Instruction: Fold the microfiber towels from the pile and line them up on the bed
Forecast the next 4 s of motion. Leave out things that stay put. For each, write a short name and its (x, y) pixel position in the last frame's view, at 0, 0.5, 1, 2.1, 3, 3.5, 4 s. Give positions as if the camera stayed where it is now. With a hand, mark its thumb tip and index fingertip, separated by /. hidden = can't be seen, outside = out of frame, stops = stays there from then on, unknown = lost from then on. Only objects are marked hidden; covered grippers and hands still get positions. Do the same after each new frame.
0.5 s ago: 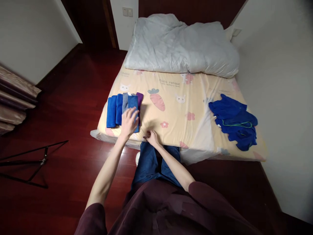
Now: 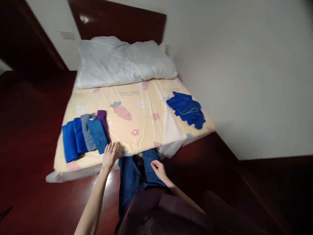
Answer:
royal blue microfiber towel: (177, 103) (177, 103) (177, 103) (151, 137) (147, 147) (138, 162) (133, 162)
left hand: (118, 152)/(120, 147) (137, 169)/(139, 167) (138, 165)/(139, 164) (153, 172)/(153, 163) (133, 192)/(140, 180) (105, 215)/(110, 209) (88, 212)/(95, 193)
right hand: (151, 164)/(151, 165) (158, 154)/(157, 154) (172, 116)/(174, 112) (157, 166)/(157, 171) (152, 178)/(148, 178) (152, 177)/(153, 176) (156, 167)/(153, 168)

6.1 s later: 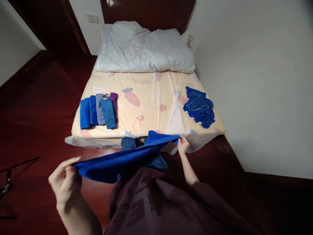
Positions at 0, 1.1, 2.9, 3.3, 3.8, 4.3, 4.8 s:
royal blue microfiber towel: (128, 159) (156, 128) (155, 117) (154, 117) (150, 117) (150, 118) (152, 117)
right hand: (180, 139)/(179, 136) (217, 125)/(216, 125) unknown

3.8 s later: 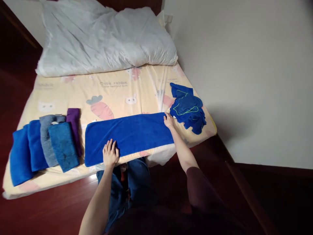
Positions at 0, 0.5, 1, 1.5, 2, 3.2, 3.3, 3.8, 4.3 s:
left hand: (117, 150)/(117, 140) (117, 150)/(116, 140) (117, 150)/(116, 141) (117, 150)/(116, 141) (117, 150)/(117, 143) (108, 162)/(103, 153) (113, 183)/(108, 172) (127, 189)/(127, 180) (141, 184)/(141, 178)
right hand: (165, 116)/(164, 113) (161, 115)/(162, 114) (143, 120)/(142, 115) (161, 115)/(164, 111) (157, 142)/(159, 135) (157, 141)/(158, 134) (157, 142)/(159, 134) (148, 188)/(148, 176) (142, 203)/(138, 190)

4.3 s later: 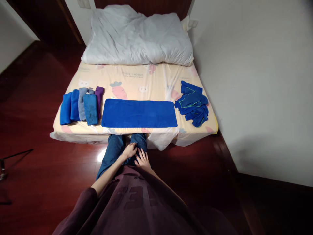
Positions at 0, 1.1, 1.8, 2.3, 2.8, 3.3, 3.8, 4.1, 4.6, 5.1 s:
royal blue microfiber towel: (139, 114) (139, 114) (139, 114) (139, 114) (132, 114) (130, 113) (134, 104) (124, 90) (110, 80) (116, 97)
left hand: (137, 148)/(138, 145) (140, 127)/(143, 123) (141, 128)/(142, 125) (142, 129)/(143, 128) (142, 129)/(143, 127) (142, 127)/(143, 126) (132, 120)/(133, 121) (90, 86)/(91, 94) (33, 24)/(50, 43) (62, 63)/(63, 64)
right hand: (135, 162)/(134, 153) (136, 163)/(133, 156) (142, 153)/(141, 155) (142, 101)/(141, 99) (139, 102)/(141, 103) (138, 102)/(141, 102) unknown

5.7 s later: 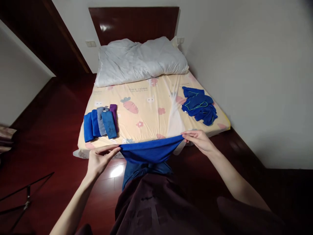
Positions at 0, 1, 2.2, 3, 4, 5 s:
royal blue microfiber towel: (149, 150) (142, 116) (144, 125) stops
left hand: (120, 149)/(118, 146) (127, 130)/(127, 130) unknown
right hand: (182, 137)/(181, 134) (160, 121)/(162, 121) (161, 131)/(162, 133) stops

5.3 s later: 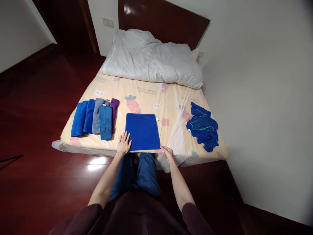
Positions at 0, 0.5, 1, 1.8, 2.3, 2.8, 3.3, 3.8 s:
left hand: (131, 141)/(130, 133) (130, 141)/(130, 133) (131, 142)/(130, 133) (121, 171)/(120, 164) (128, 149)/(124, 149) (122, 148)/(122, 146) (124, 153)/(126, 148) (122, 150)/(128, 146)
right hand: (160, 146)/(161, 147) (145, 125)/(146, 120) (150, 119)/(152, 115) (157, 151)/(155, 145) (152, 151)/(150, 145) (150, 149)/(148, 147) (157, 151)/(154, 146) (160, 152)/(155, 148)

